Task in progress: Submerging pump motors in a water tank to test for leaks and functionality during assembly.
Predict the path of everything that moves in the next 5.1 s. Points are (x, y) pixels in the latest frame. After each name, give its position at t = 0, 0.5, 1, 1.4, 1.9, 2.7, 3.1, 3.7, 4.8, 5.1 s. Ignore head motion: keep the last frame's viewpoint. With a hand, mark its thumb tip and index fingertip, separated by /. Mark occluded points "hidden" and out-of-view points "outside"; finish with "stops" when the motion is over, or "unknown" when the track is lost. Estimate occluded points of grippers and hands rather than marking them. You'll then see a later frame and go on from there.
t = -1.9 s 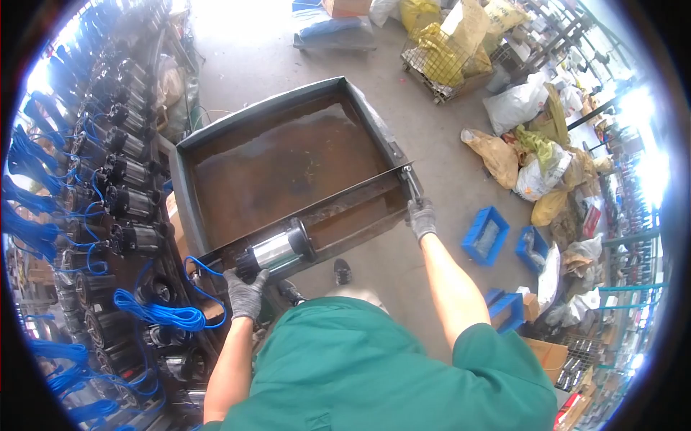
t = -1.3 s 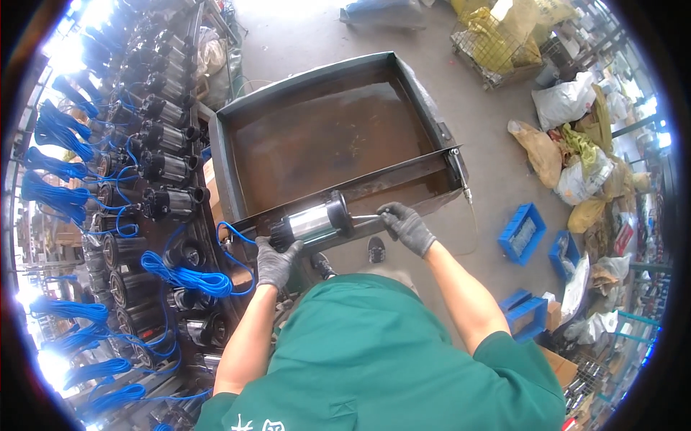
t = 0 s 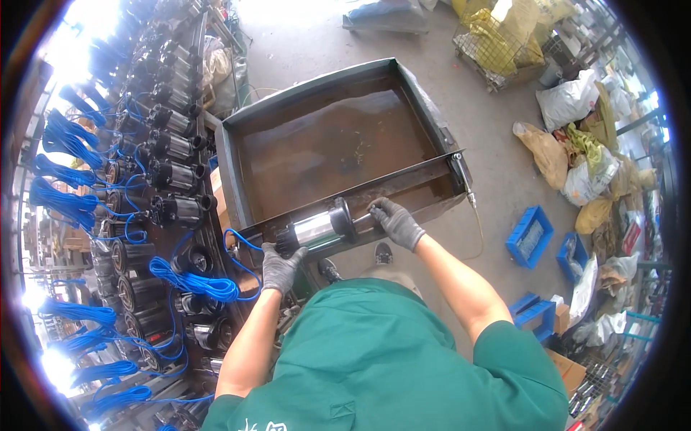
steel and black pump motor with blue cable: (316, 228) (312, 230) (310, 232) (301, 235) (287, 243) (295, 241) (293, 241) (295, 239) stops
metal T-handle valve fitting: (365, 217) (363, 220) (360, 220) (357, 226) (350, 218) (347, 217) (355, 212) stops
left hand: (302, 250)/(277, 244) (302, 250)/(277, 245) (302, 250)/(278, 246) (292, 255)/(269, 248) (273, 262)/(254, 255) (282, 262)/(263, 253) (283, 261)/(264, 254) (287, 259)/(264, 250) stops
right hand: (372, 209)/(371, 208) (374, 216)/(369, 215) (369, 214)/(365, 212) (367, 223)/(365, 218) (358, 219)/(355, 213) (352, 208)/(352, 209) (357, 210)/(354, 218) (355, 201)/(346, 202) (352, 196)/(363, 221) (374, 214)/(357, 203)

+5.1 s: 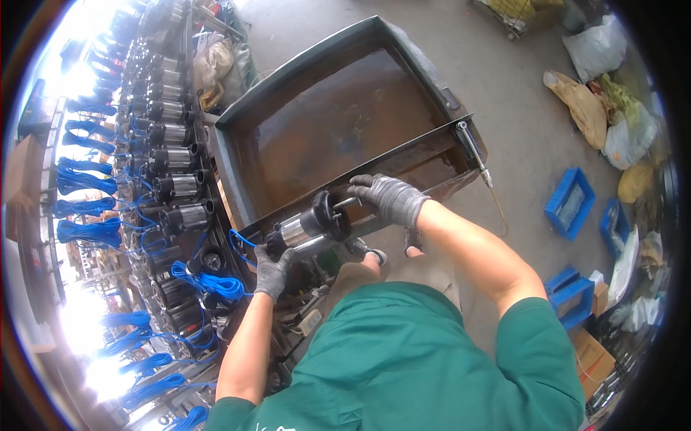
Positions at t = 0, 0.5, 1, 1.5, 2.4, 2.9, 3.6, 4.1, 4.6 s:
steel and black pump motor with blue cable: (302, 227) (304, 227) (305, 226) (308, 226) (315, 226) (314, 224) (315, 225) (314, 225) (325, 220)
metal air chuck with hose: (475, 152) (475, 152) (475, 152) (475, 152) (459, 187) (395, 218) (397, 218) (486, 170) (486, 147)
metal T-handle valve fitting: (347, 201) (347, 201) (348, 201) (351, 199) (363, 196) (363, 195) (364, 196) (362, 195) (371, 190)
right hand: (371, 201)/(350, 190) (358, 206)/(354, 190) (360, 206)/(342, 183) (361, 199)/(357, 183) (427, 150)/(430, 157) (384, 173)/(379, 182) (382, 178)/(380, 184) (463, 134)/(471, 138) (469, 119)/(482, 117)

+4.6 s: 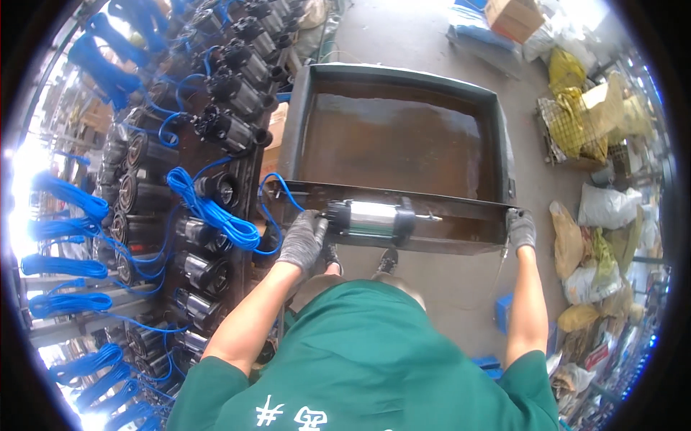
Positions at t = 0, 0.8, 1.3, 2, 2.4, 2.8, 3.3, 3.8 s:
left hand: (322, 222)/(313, 212) (281, 195)/(284, 178) (290, 213)/(291, 211) (297, 200)/(304, 205) (302, 214)/(300, 217) (307, 215)/(305, 214) (314, 223)/(308, 214) (311, 224)/(306, 207)
right hand: (510, 208)/(516, 212) (401, 196)/(404, 191) (403, 198)/(405, 195) (403, 200)/(404, 197) (404, 202)/(403, 199) (401, 202)/(399, 197) (250, 246)/(252, 213) (238, 222)/(229, 201)

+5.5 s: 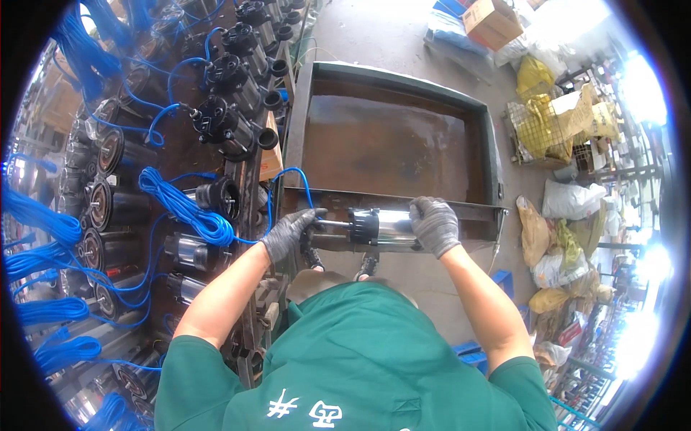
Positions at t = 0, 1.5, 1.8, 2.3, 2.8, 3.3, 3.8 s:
metal T-handle valve fitting: (331, 223) (327, 223) (326, 222) (326, 221) (323, 221) (321, 222) (306, 219)
left hand: (317, 217)/(323, 207) (315, 224)/(314, 212) (311, 222)/(309, 214) (315, 231)/(310, 216) (314, 227)/(300, 221) (316, 228)/(313, 214) (295, 232)/(283, 203)
right hand: (412, 206)/(415, 206) (409, 208)/(412, 209) (409, 208)/(412, 208) (407, 208)/(411, 209) (407, 208)/(411, 210) (408, 207)/(411, 209) (461, 212)/(464, 208)

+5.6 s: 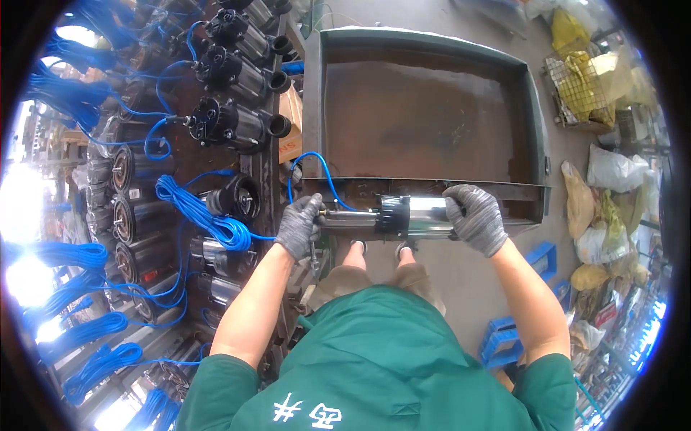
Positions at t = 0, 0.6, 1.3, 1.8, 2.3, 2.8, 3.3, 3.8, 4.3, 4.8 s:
steel and black pump motor with blue cable: (423, 215) (423, 215) (426, 214) (426, 214) (426, 214) (426, 220) (471, 146) (437, 138) (421, 134) (423, 134)
metal air chuck with hose: (313, 246) (311, 245) (342, 238) (544, 216) (544, 202) stops
metal T-handle valve fitting: (348, 213) (349, 214) (356, 214) (356, 214) (356, 214) (350, 214) (401, 135) (385, 134) (369, 134) (369, 135)
left hand: (318, 196)/(321, 207) (323, 195)/(325, 208) (307, 176)/(320, 181) (352, 186)/(346, 175) (325, 211)/(308, 181) (317, 247)/(304, 243) (355, 169)/(349, 163) (367, 152)/(359, 152) (362, 154)/(353, 161) (355, 152)/(347, 155)
right hand: (448, 201)/(449, 194) (448, 202)/(448, 193) (424, 249)/(424, 227) (538, 241)/(539, 237) (537, 222)/(543, 221) (447, 215)/(452, 207) (501, 141)/(504, 136) (460, 137)/(460, 122) (448, 131)/(450, 124) (516, 161)/(520, 167)

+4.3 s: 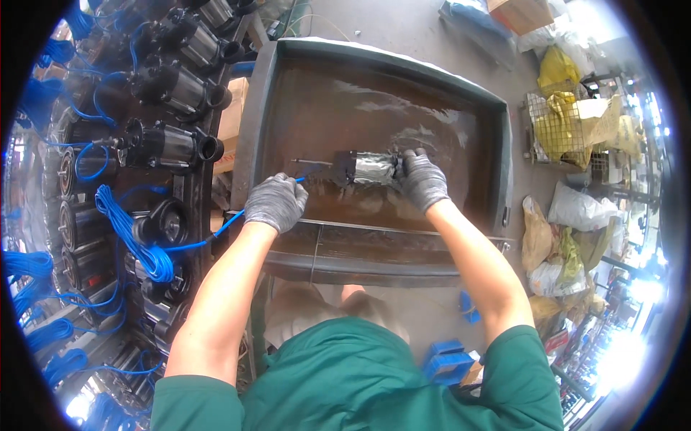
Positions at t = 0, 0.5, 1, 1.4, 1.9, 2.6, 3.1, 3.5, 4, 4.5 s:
left hand: (300, 186)/(290, 190) (292, 182)/(284, 183) stops
right hand: (401, 168)/(404, 159) (472, 207)/(476, 213) (474, 198)/(475, 205) stops

